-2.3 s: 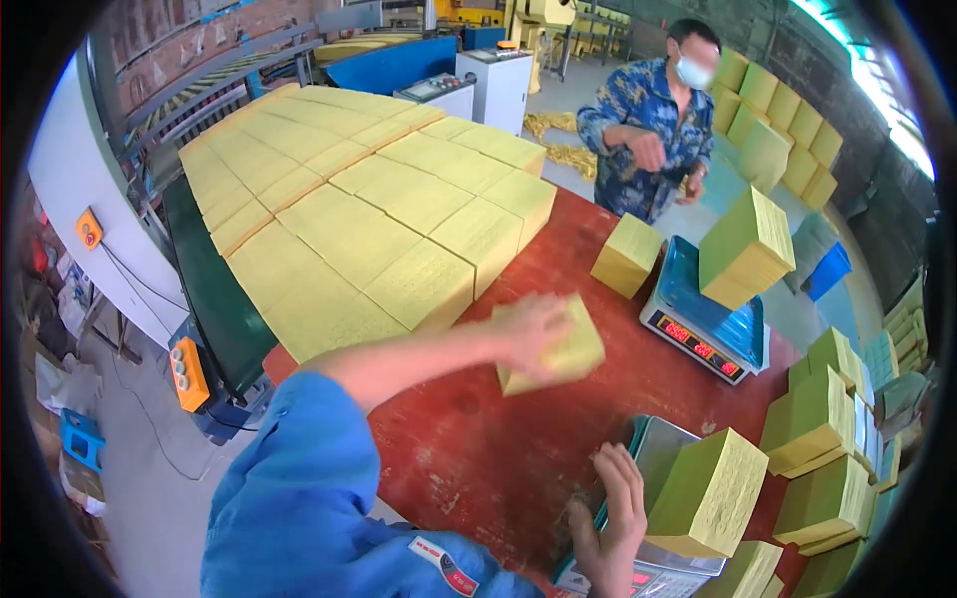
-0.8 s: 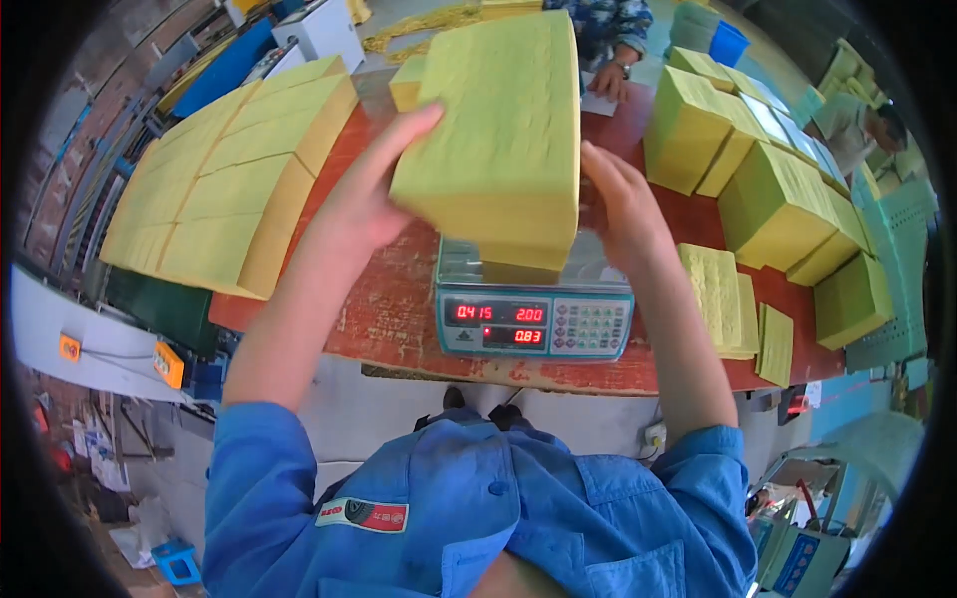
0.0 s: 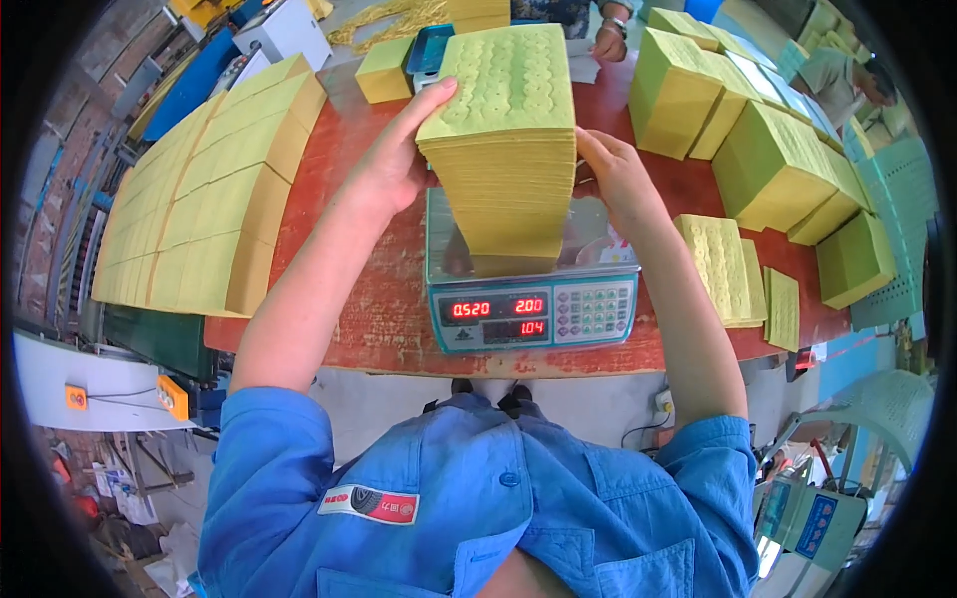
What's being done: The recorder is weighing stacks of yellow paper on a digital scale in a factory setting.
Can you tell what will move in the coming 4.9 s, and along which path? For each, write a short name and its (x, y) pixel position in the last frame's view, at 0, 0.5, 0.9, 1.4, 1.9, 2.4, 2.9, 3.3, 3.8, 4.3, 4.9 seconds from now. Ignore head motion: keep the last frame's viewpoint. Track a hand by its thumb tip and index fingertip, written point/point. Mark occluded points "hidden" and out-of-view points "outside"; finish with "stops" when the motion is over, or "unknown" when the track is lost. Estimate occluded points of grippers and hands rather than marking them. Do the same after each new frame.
thick yellow paper stack: (501, 127) (517, 118) (522, 133) stops
thick yellow paper stack: (513, 232) (520, 217) (526, 209) stops
thin bundle of yellow paper: hidden hidden hidden (214, 273) (220, 276) (199, 290) (295, 313) (468, 43) (529, 73) (534, 75) (516, 90)
left hand: (450, 74)/(474, 89) (454, 127)/(493, 134) (327, 238)/(329, 225) (221, 314)/(218, 292) (221, 299)/(222, 291) (214, 307)/(212, 301) (254, 319)/(269, 305) (405, 42)/(421, 58) (473, 61)/(470, 86) (482, 63)/(473, 90) (250, 214)/(281, 221)
right hand: (574, 131)/(556, 143) (584, 127)/(560, 122) (641, 261)/(618, 240) (398, 370)/(392, 367) (373, 380)/(366, 377) (311, 347)/(309, 345) (309, 328)/(312, 293) (543, 36)/(566, 7) (575, 62)/(586, 48) (582, 68)/(598, 50) (652, 136)/(637, 137)

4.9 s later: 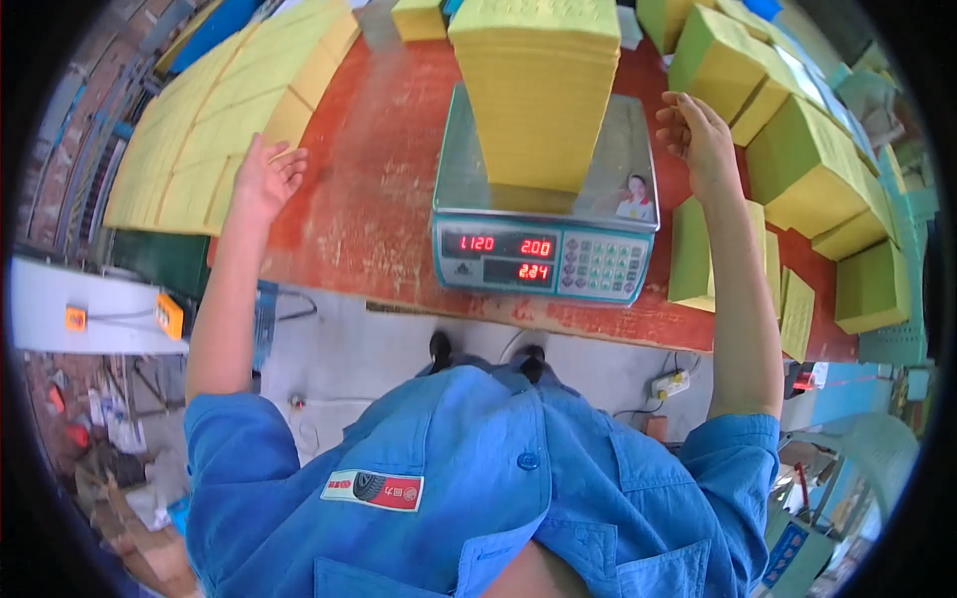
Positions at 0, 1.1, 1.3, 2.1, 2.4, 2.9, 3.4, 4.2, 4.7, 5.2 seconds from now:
few yellow paper sheets: hidden hidden hidden (241, 199) (242, 197) (234, 197) (275, 218) outside (560, 10) (570, 11)
left hand: (258, 134)/(289, 144) (314, 56)/(352, 73) (341, 24)/(379, 39) (232, 238)/(231, 225) (231, 236)/(228, 230) (227, 234)/(226, 231) (281, 264)/(267, 248) outside outside/(489, 13) outside/(485, 20)
right hand: (679, 97)/(664, 98) (612, 76)/(603, 80) (602, 77)/(589, 83) (796, 188)/(761, 150) (757, 198)/(718, 167) (448, 212)/(430, 213) (289, 233)/(284, 229) outside (611, 21)/outside (636, 25)/(634, 10)

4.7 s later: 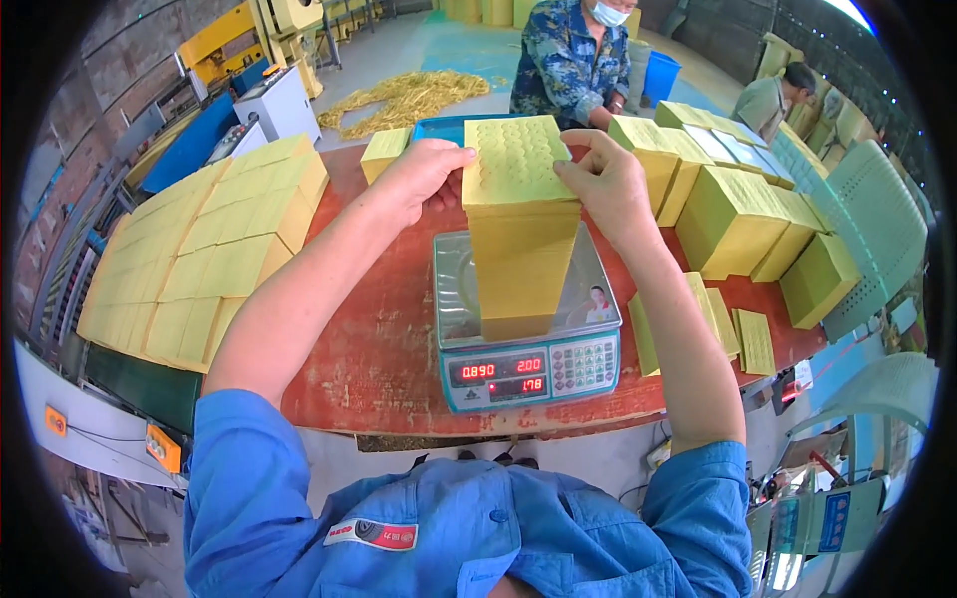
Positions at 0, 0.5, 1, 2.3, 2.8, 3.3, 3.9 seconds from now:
thick yellow paper stack: (523, 232) (523, 232) (523, 232) (512, 247) (506, 249) (662, 162) (658, 205)
thick yellow paper stack: (519, 292) (519, 292) (519, 292) (536, 307) (540, 314) (685, 226) (665, 258)
few yellow paper sheets: (517, 163) (523, 161) (515, 161) (494, 226) (476, 218) (621, 128) (646, 187)
left hand: (476, 152)/(469, 174) (479, 150)/(461, 177) (367, 180)/(375, 215) (489, 209)/(497, 229) (471, 208)/(485, 225) (632, 148)/(630, 137) (654, 178)/(650, 198)
right hand: (560, 171)/(567, 145) (576, 169)/(573, 155) (606, 204)/(597, 191) (585, 344)/(575, 336) (549, 347)/(524, 341) (704, 232)/(680, 235) (682, 256)/(665, 260)

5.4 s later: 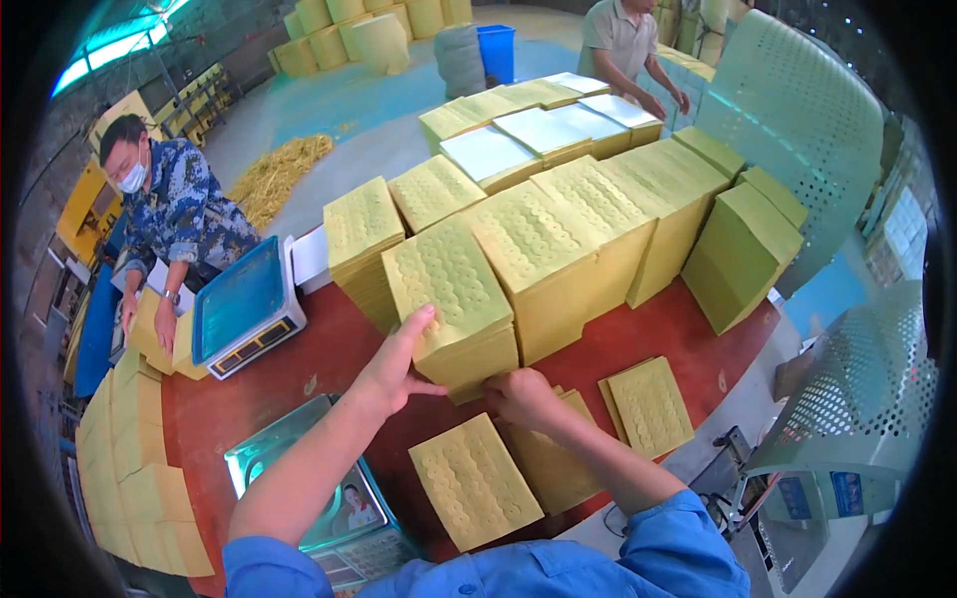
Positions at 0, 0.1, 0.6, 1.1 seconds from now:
thick yellow paper stack: (452, 306) (455, 298) (449, 299) (419, 335)
thick yellow paper stack: (476, 374) (477, 372) (474, 361) (444, 407)
few yellow paper sheets: (446, 284) (449, 280) (436, 277) (407, 302)
left hand: (429, 309)/(443, 319) (428, 310)/(443, 319) (422, 302)/(435, 309) (290, 540)/(323, 493)
right hand: (489, 397)/(488, 393) (486, 396)/(485, 391) (485, 378)/(489, 375) (406, 536)/(391, 525)

